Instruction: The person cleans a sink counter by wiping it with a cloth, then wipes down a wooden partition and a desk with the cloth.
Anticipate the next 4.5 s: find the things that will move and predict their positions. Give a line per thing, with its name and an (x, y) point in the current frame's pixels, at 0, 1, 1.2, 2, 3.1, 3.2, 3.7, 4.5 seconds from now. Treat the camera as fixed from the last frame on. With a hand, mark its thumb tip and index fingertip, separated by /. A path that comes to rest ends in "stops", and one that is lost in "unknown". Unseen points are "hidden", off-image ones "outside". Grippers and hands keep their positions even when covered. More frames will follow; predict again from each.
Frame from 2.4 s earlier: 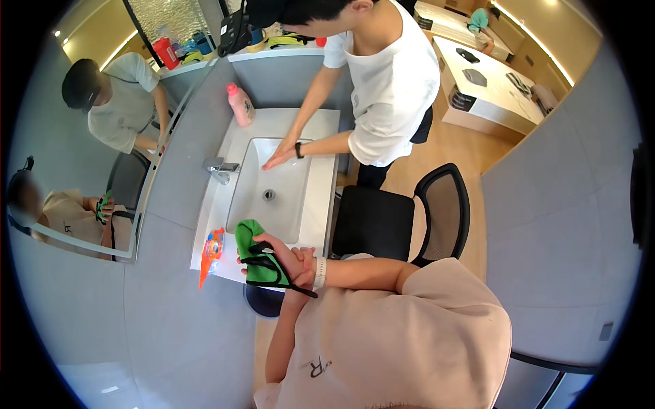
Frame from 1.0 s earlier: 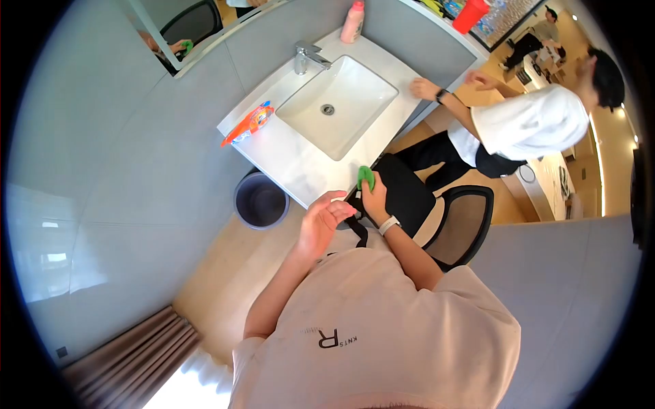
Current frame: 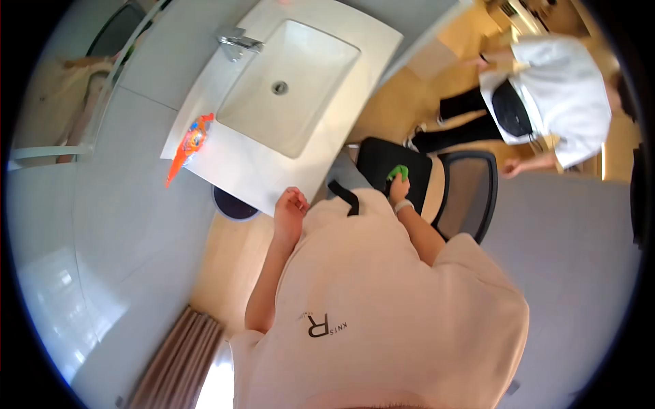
green cloth with black trim: (398, 174) (267, 67) (268, 57) (267, 87) (270, 70) (271, 73) (271, 72) (317, 77)
chrome faucet lever: (233, 38) (237, 35) (237, 24) (228, 48) (228, 48) (228, 48) (228, 48) (237, 29)
left hand: (292, 188)/(294, 188) (211, 27)/(223, 33) (222, 28)/(225, 33) (257, 58)/(256, 57) (258, 62)/(258, 61) (258, 60)/(257, 61) (258, 63)/(261, 69) (248, 41)/(236, 41)
right hand: (399, 168)/(398, 167) (265, 49)/(254, 54) (268, 38)/(256, 44) (255, 62)/(250, 73) (262, 73)/(270, 80) (263, 71)/(268, 80) (265, 62)/(267, 74) (328, 62)/(325, 75)

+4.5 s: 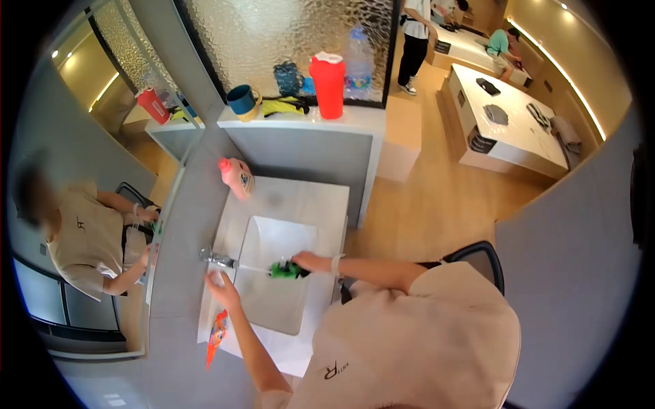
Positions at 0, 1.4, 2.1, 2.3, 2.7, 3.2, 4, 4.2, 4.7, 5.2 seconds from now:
green cloth with black trim: (287, 270) (417, 180) (440, 157) (435, 145) (423, 112) (425, 98) (475, 82) (469, 72) (455, 60) (420, 39)
left hand: (223, 267)/(215, 267) (417, 172)/(408, 174) (438, 142)/(441, 146) (432, 132)/(433, 136) (411, 105)/(417, 109) (409, 101)/(412, 102) (474, 77)/(470, 77) (471, 72)/(467, 71) (462, 55)/(460, 55) (430, 36)/(427, 35)
right hand: (290, 256)/(293, 263) (423, 176)/(417, 177) (450, 158)/(442, 158) (442, 146)/(437, 147) (430, 102)/(424, 106) (429, 88)/(426, 88) (477, 82)/(478, 82) (474, 82)/(472, 90) (459, 65)/(453, 66) (421, 48)/(418, 47)

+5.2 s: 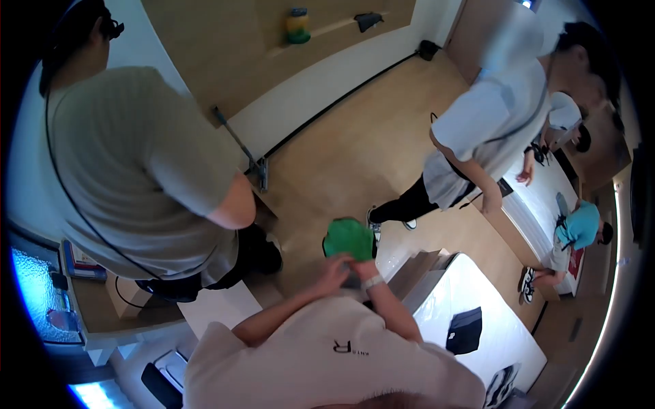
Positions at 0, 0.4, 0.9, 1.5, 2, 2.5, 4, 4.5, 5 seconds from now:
green cloth with black trim: (348, 239) (343, 125) (295, 75) (228, 8) (227, 46) (217, 74) (263, 41) (277, 61) (283, 60)
left hand: (348, 269)/(351, 257) (316, 186)/(316, 183) (270, 128)/(273, 126) (260, 135)/(261, 133) (254, 128)/(255, 126) (250, 112)/(252, 112) (273, 135)/(278, 136) (299, 80)/(300, 81) (287, 117)/(289, 117)
right hand: (345, 249)/(344, 241) (353, 115)/(338, 111) (304, 61)/(291, 63) (223, 14)/outside (227, 56)/(212, 48) (219, 80)/(202, 78) (267, 43)/(254, 40) (280, 64)/(267, 63) (284, 68)/(272, 57)

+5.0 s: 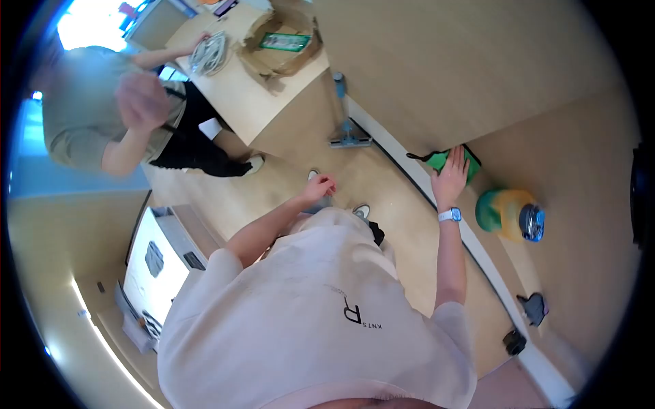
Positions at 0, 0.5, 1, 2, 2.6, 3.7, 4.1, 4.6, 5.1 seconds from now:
green cloth with black trim: (451, 165) (458, 176) (432, 169) (352, 33) (380, 103) (390, 237) (324, 312) (304, 360) (305, 386)
left hand: (334, 180)/(336, 183) (321, 184)/(323, 187) (300, 178)/(302, 181) (253, 184)/(257, 186) (257, 192)/(259, 193) (385, 224)/(386, 226) (332, 310)/(334, 310) (301, 368)/(304, 366) (290, 397)/(295, 397)
right hand: (436, 167)/(453, 142) (450, 180)/(465, 156) (436, 167)/(446, 156) (361, 44)/(333, 10) (377, 94)/(364, 77) (412, 245)/(406, 229) (320, 334)/(331, 320) (291, 360)/(297, 347) (305, 381)/(311, 380)

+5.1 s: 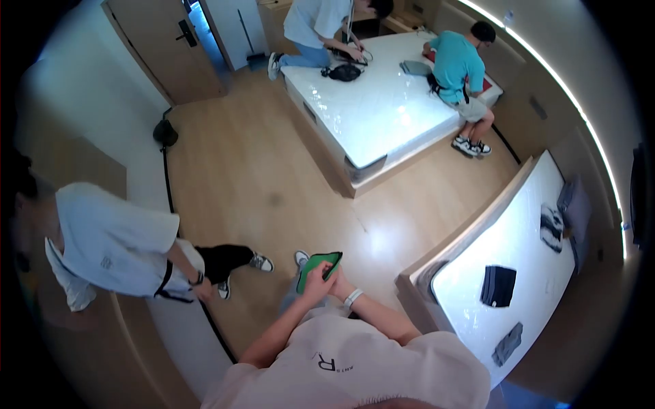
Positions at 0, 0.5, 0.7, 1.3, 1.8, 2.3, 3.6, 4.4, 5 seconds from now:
green cloth with black trim: (318, 271) (296, 155) (293, 126) (270, 52) (239, 42) (246, 35) (272, 2) outside (282, 1)
left hand: (336, 269)/(331, 263) (293, 147)/(294, 150) (274, 129)/(274, 133) (215, 157)/(217, 162) (206, 109)/(207, 113) (218, 65)/(220, 68) (269, 3)/outside (268, 3)/outside (210, 38)/(212, 39)
right hand: (329, 256)/(319, 259) (302, 153)/(294, 153) (296, 117)/(289, 117) (268, 49)/(265, 49) (240, 38)/(239, 38) (248, 31)/(247, 32) (267, 3)/(272, 0) (275, 2)/outside (277, 2)/outside

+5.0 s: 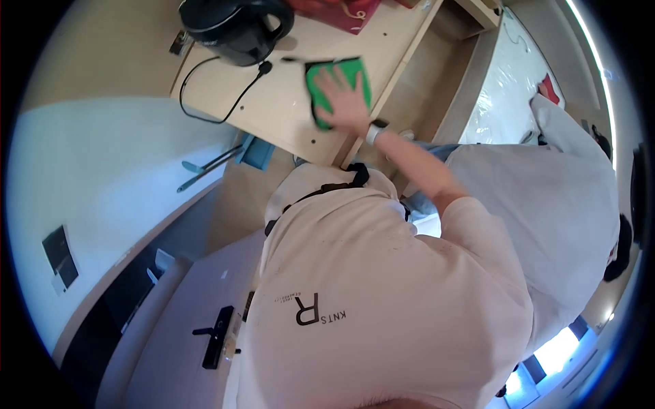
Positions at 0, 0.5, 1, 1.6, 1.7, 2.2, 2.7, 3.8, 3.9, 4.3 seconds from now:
green cloth with black trim: (337, 92) (355, 65) (354, 64) (354, 65) (354, 64) (353, 65) (352, 66) (334, 96) (349, 81) (338, 94)
wooden door with black handle: (184, 327) (184, 335) (176, 321) (154, 312) (142, 313) (128, 314) (128, 317) (136, 313) stops
left hand: (241, 296)/(246, 293) (230, 320)/(231, 314) (203, 308)/(202, 300) (168, 280)/(165, 270) (162, 276)/(158, 265) (142, 266)/(141, 253) (138, 269)/(140, 251) (278, 200)/(280, 194) (274, 186)/(275, 177) (294, 119)/(286, 97)
right hand: (318, 104)/(319, 72) (331, 69)/(336, 41) (330, 69)/(336, 41) (331, 69)/(335, 42) (331, 69)/(336, 42) (330, 68)/(335, 42) (328, 68)/(336, 43) (317, 110)/(311, 83) (323, 95)/(324, 66) (322, 109)/(317, 80)

